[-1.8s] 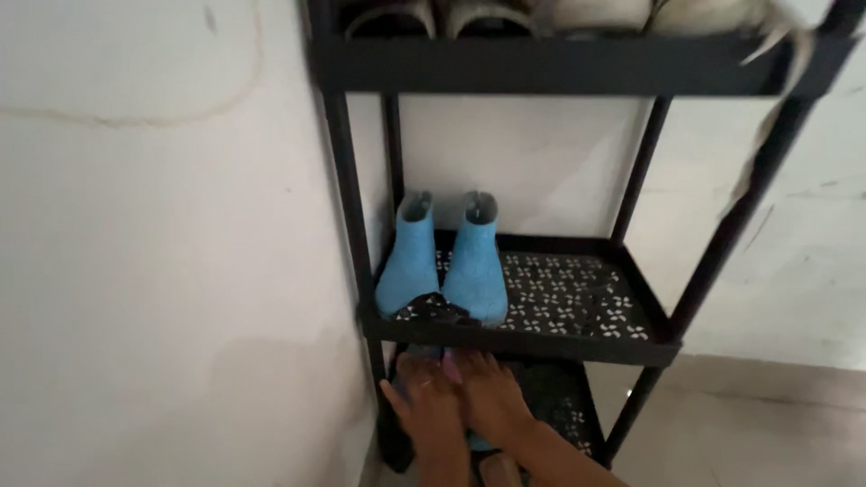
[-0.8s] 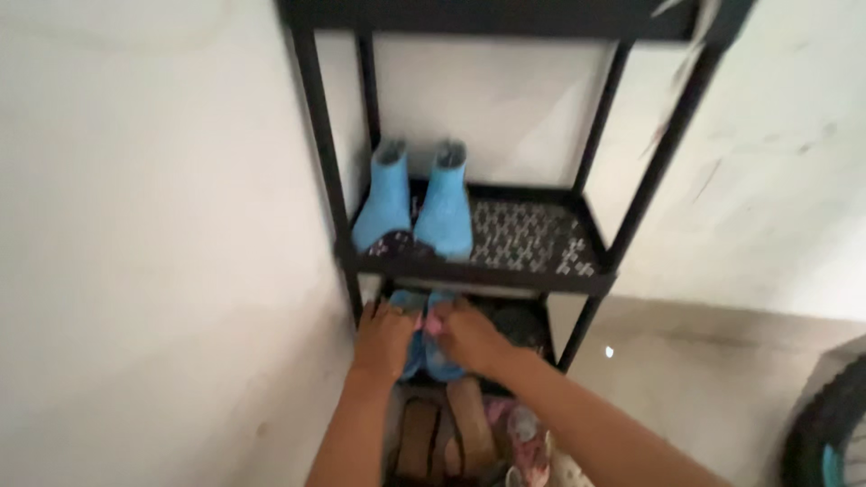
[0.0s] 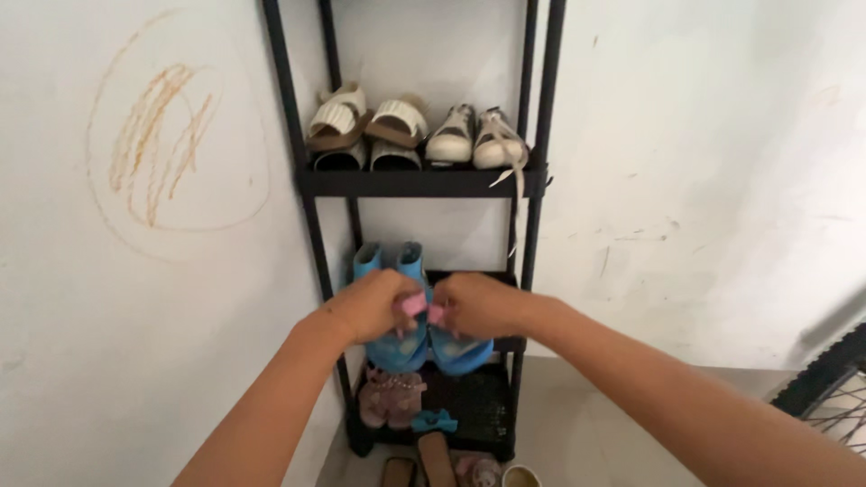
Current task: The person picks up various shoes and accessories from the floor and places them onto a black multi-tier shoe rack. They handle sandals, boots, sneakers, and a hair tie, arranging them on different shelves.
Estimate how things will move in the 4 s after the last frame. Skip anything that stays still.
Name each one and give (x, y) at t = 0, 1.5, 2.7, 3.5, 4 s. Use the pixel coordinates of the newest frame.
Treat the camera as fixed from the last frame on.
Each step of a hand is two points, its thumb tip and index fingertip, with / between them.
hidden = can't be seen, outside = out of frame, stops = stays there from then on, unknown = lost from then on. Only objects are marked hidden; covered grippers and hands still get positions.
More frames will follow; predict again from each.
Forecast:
blue flip-flop with pink strap: (399, 333) (449, 298) stops
blue flip-flop with pink strap: (457, 335) (481, 296) stops
pink sandal with pearl bow: (377, 398) (377, 398) (377, 398) (388, 382) (399, 389)
pink sandal with pearl bow: (406, 399) (406, 399) (406, 399) (415, 386) (425, 382)
left hand: (411, 321)/(421, 313) (458, 284)/(457, 274) (415, 332)/(416, 312) (397, 373)/(396, 373) (403, 398)/(400, 381)
right hand: (438, 320)/(444, 324) (464, 290)/(473, 281) (454, 300)/(443, 283) (410, 409)/(409, 377) (425, 390)/(419, 362)

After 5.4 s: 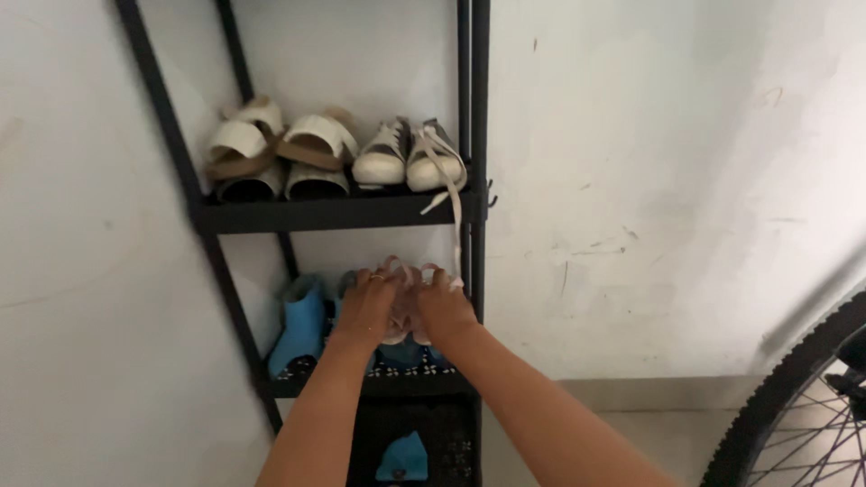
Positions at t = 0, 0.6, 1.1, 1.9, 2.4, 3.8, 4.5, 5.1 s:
pink sandal with pearl bow: (430, 304) (432, 309) (443, 304) stops
black pointed mule with tan insole: outside outside outside outside outside (389, 418) (395, 406) (402, 400)
small blue cloth item: (403, 459) (403, 459) (403, 459) (403, 459) (403, 459) (403, 459) (370, 430) (522, 475)
left hand: (393, 327)/(397, 285) (395, 321)/(404, 288) (386, 353)/(391, 317) outside/(437, 473) outside/(410, 485) (338, 435)/(349, 414) (338, 428)/(343, 413) (344, 450)/(342, 421)
right hand: (430, 330)/(424, 288) (428, 330)/(424, 311) (426, 359)/(409, 325) outside outside (405, 432)/(400, 398) (377, 449)/(382, 427) outside/(492, 479)

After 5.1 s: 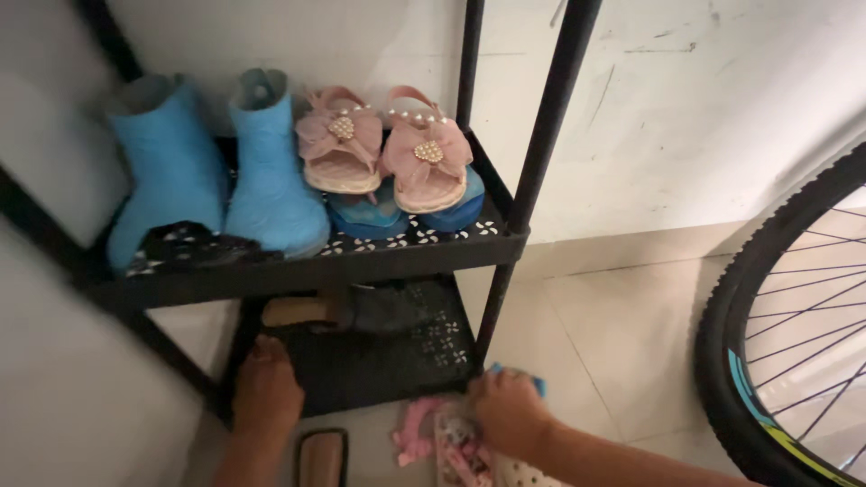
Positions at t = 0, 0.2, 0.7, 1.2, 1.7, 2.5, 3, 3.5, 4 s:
black pointed mule with tan insole: (321, 461) (321, 461) outside outside outside (330, 351) (336, 360) (334, 353) (351, 363)
left hand: (283, 373)/(274, 336) (274, 419)/(271, 364) outside outside outside (303, 380)/(324, 356) (312, 356)/(319, 335) (311, 364)/(298, 336) (339, 350)/(316, 323)
right hand: (479, 423)/(485, 388) (478, 430)/(488, 384) outside outside (411, 482)/(380, 472) (370, 363)/(333, 333) (367, 357)/(342, 319) (357, 355)/(337, 316) (354, 357)/(404, 294)

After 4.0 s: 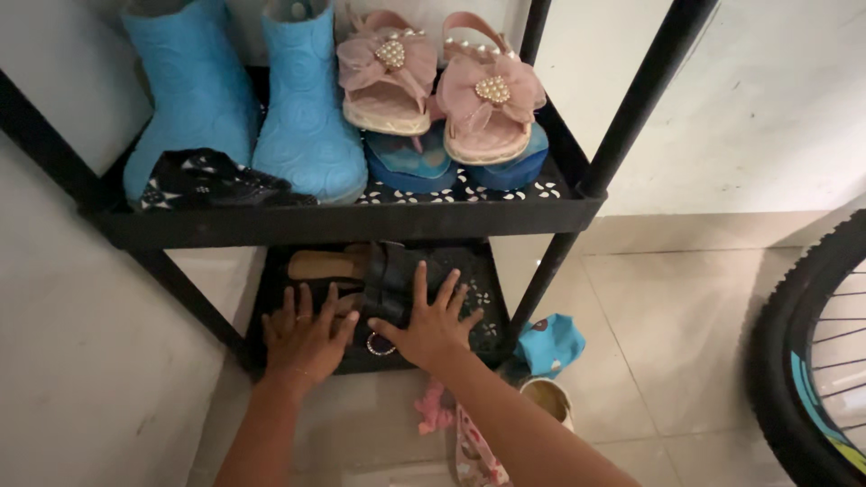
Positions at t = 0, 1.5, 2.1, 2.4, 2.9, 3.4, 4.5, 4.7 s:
black pointed mule with tan insole: (368, 333) (325, 349) stops
pink patterned child's flip-flop: (475, 450) (470, 438) (420, 384) (414, 295) (413, 293) (417, 304) stops
cream child's clog: (547, 409) (550, 485) (483, 414) (462, 299) (454, 290) (475, 294) stops
pink fabric hair tie: (433, 409) (433, 409) (433, 409) (433, 409) (433, 409) (433, 409) (391, 347) (399, 343)
left hand: (355, 317)/(332, 286) outside/(499, 435) (435, 407)/(442, 366) (433, 322)/(434, 285) (420, 302)/(428, 284) (424, 393)/(428, 361) (384, 357)/(390, 342) (444, 390)/(426, 371)
right hand: (371, 326)/(427, 263) (538, 461)/(546, 436) (474, 416)/(467, 376) (430, 329)/(439, 284) (433, 315)/(436, 284) (449, 384)/(434, 339) (429, 388)/(398, 355) (493, 394)/(475, 373)

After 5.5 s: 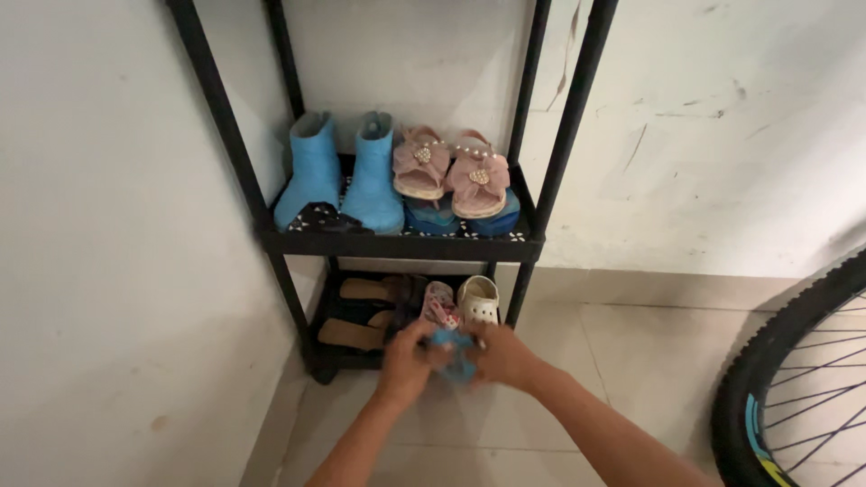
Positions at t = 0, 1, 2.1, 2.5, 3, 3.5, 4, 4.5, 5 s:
small blue cloth item: (453, 352) (451, 331) (525, 310) stops
left hand: (450, 349)/(438, 338) (443, 366)/(443, 353) outside unknown
right hand: (473, 356)/(463, 342) (469, 382)/(463, 366) outside unknown

